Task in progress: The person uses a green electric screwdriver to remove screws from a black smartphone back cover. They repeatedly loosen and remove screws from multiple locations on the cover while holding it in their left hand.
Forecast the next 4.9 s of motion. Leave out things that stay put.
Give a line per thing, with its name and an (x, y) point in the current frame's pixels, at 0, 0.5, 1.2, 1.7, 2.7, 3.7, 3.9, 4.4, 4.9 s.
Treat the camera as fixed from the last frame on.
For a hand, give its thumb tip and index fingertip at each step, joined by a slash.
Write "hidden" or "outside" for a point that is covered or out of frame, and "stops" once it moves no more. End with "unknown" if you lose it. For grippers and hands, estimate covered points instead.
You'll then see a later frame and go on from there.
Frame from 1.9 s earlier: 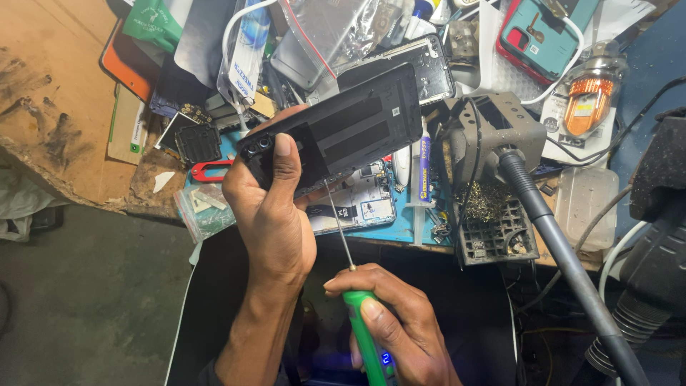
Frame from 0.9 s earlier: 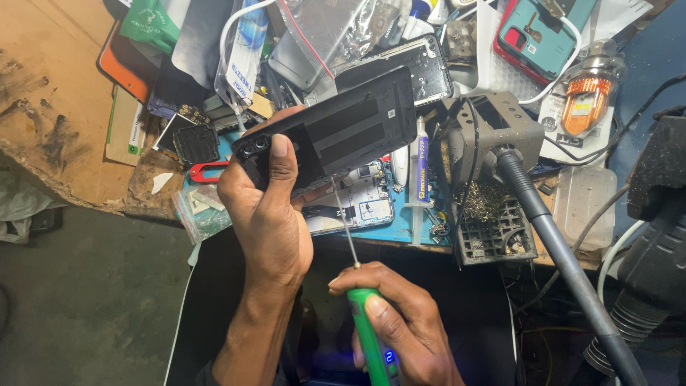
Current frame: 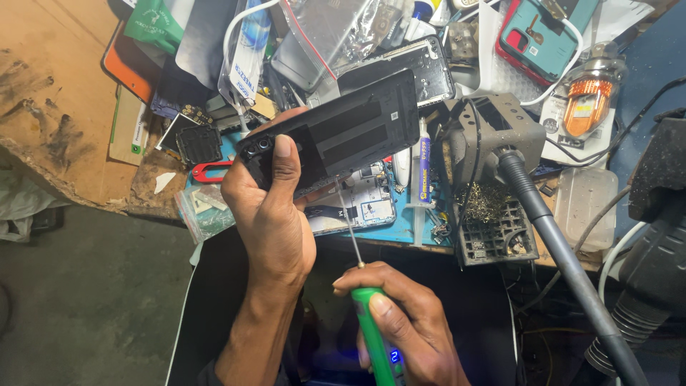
green electric screwdriver: (369, 321) (364, 324) (366, 324) (363, 328) (358, 331) (371, 321) (371, 322) (371, 319) (375, 315)
right hand: (379, 300)/(342, 291) (376, 305)/(339, 296) (378, 305)/(340, 298) (369, 309)/(334, 301) (357, 317)/(327, 305) (377, 300)/(345, 291) (380, 300)/(345, 293) (379, 298)/(347, 292) (387, 295)/(352, 287)

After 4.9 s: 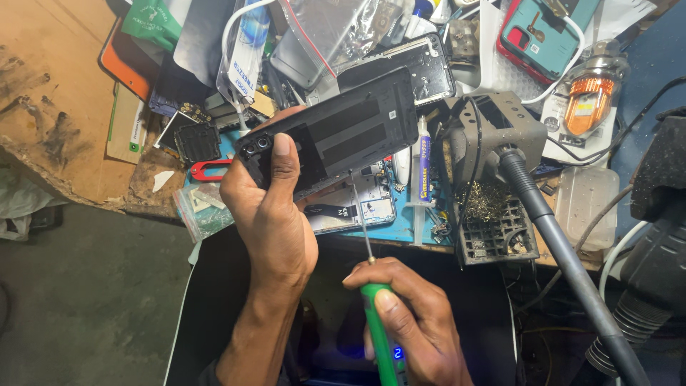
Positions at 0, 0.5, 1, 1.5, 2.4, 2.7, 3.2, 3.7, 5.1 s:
green electric screwdriver: (375, 315) (375, 315) (374, 318) (372, 321) (376, 316) (370, 322) (370, 322) (362, 329) (368, 322)
right hand: (387, 295)/(352, 287) (385, 295)/(351, 289) (383, 298)/(350, 291) (380, 300)/(348, 293) (386, 295)/(352, 289) (376, 301)/(344, 296) (377, 301)/(345, 295) (365, 310)/(335, 305) (370, 297)/(345, 290)

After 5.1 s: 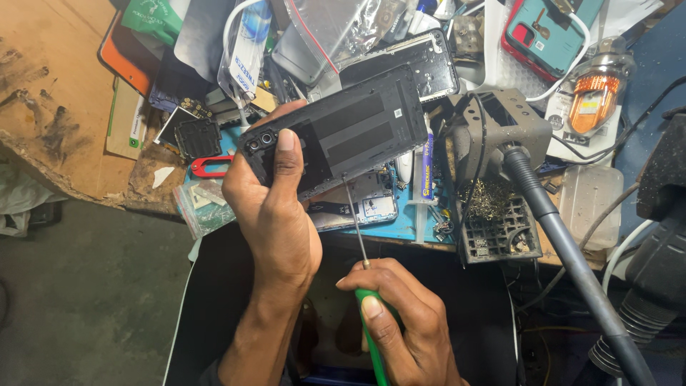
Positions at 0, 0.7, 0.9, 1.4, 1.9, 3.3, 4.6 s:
black smartphone back cover: (333, 131) (343, 144) (367, 174) (372, 192) (376, 212) (351, 180) (366, 244)
green electric screwdriver: (369, 320) (374, 316) (376, 317) (373, 319) (365, 322) (398, 309) (417, 324)
left hand: (289, 134)/(299, 112) (305, 138)/(287, 114) (326, 147)/(338, 140) (353, 172)/(364, 171) (360, 191)/(367, 192) (274, 151)/(293, 173) (260, 171)/(270, 207)
right hand: (371, 295)/(345, 287) (376, 299)/(349, 280) (381, 299)/(351, 279) (388, 306)/(351, 282) (380, 309)/(343, 284) (411, 294)/(384, 274) (437, 279)/(415, 258)

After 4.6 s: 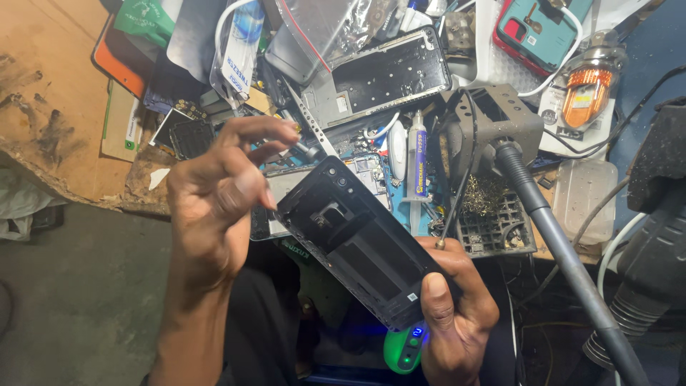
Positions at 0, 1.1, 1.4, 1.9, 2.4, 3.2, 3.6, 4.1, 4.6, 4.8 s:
black smartphone back cover: (361, 243) (368, 272) (365, 238) (346, 175) (350, 169) (351, 189) (355, 195) (352, 201) (342, 207) (343, 207)
green electric screwdriver: (413, 322) (405, 331) (402, 306) (403, 230) (394, 205) (407, 217) (408, 220) (394, 238) (403, 240) (403, 240)
left hand: (253, 174)/(264, 209) (414, 273)/(408, 251) (387, 211)/(382, 195) (348, 131)/(340, 125) (337, 125)/(328, 122) (345, 139)/(344, 129) (348, 155)/(346, 139) (334, 151)/(330, 142) (232, 113)/(216, 112) (226, 106)/(204, 98)
right hand: (432, 277)/(411, 256) (436, 273)/(407, 257) (403, 273)/(390, 244) (398, 173)/(389, 161) (397, 130)/(390, 119) (415, 149)/(401, 137) (419, 150)/(402, 145) (410, 164)/(391, 156) (416, 166)/(389, 163) (416, 167)/(393, 162)

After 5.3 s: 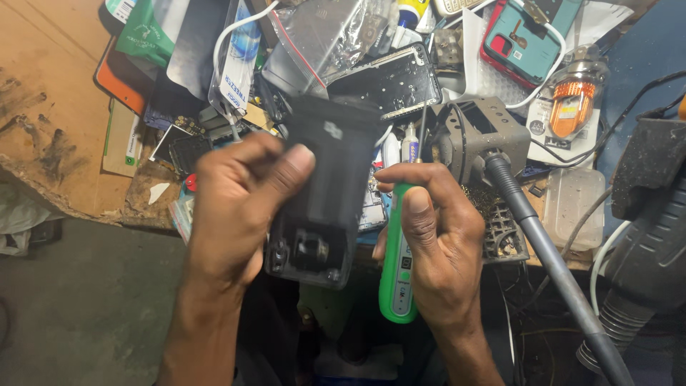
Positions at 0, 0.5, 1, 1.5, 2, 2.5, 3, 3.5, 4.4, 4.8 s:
black smartphone back cover: (323, 193) (291, 153) (245, 145) (246, 139) (242, 142) (243, 142) (241, 143) (241, 144) (230, 147) (227, 142)
green electric screwdriver: (400, 236) (386, 259) (371, 286) (359, 311) (366, 308) (367, 308) (367, 308) (366, 308) (361, 310) (359, 319)
left hand: (310, 156)/(312, 162) (284, 149)/(315, 121) (170, 136)/(263, 103) (169, 129)/(269, 100) (165, 134)/(267, 103) (168, 133)/(270, 106) (165, 134)/(268, 105) (162, 138)/(257, 106) (150, 142)/(250, 108) (148, 132)/(252, 107)
right hand: (412, 188)/(382, 183) (359, 223)/(357, 218) (374, 281)/(366, 207) (353, 318)/(338, 262) (360, 315)/(342, 264) (358, 313)/(346, 254) (361, 309)/(352, 251) (359, 310)/(350, 250) (352, 312)/(338, 254) (357, 325)/(326, 285)

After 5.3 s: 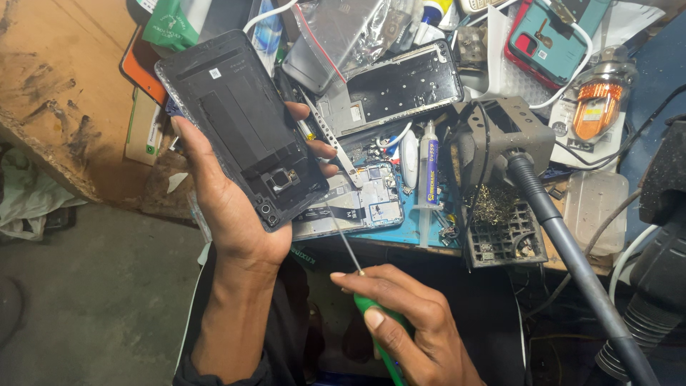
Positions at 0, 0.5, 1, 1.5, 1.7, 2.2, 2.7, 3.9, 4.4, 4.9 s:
green electric screwdriver: (373, 312) (368, 324) (364, 335) (361, 337) (357, 342) (360, 339) (373, 317) stops
left hand: (166, 117)/(268, 95) (172, 120)/(274, 96) (177, 122)/(276, 100) (178, 119)/(279, 99) (179, 121)/(279, 101) (183, 123)/(283, 104) (182, 122)/(285, 101) (172, 113)/(283, 98) (172, 111)/(286, 100) (178, 112)/(288, 103)
right hand: (371, 317)/(342, 279) (359, 326)/(328, 294) (357, 342)/(321, 311) (351, 342)/(317, 312) (352, 353)/(318, 324) (357, 350)/(322, 320) (371, 326)/(342, 292) (372, 321)/(344, 295) stops

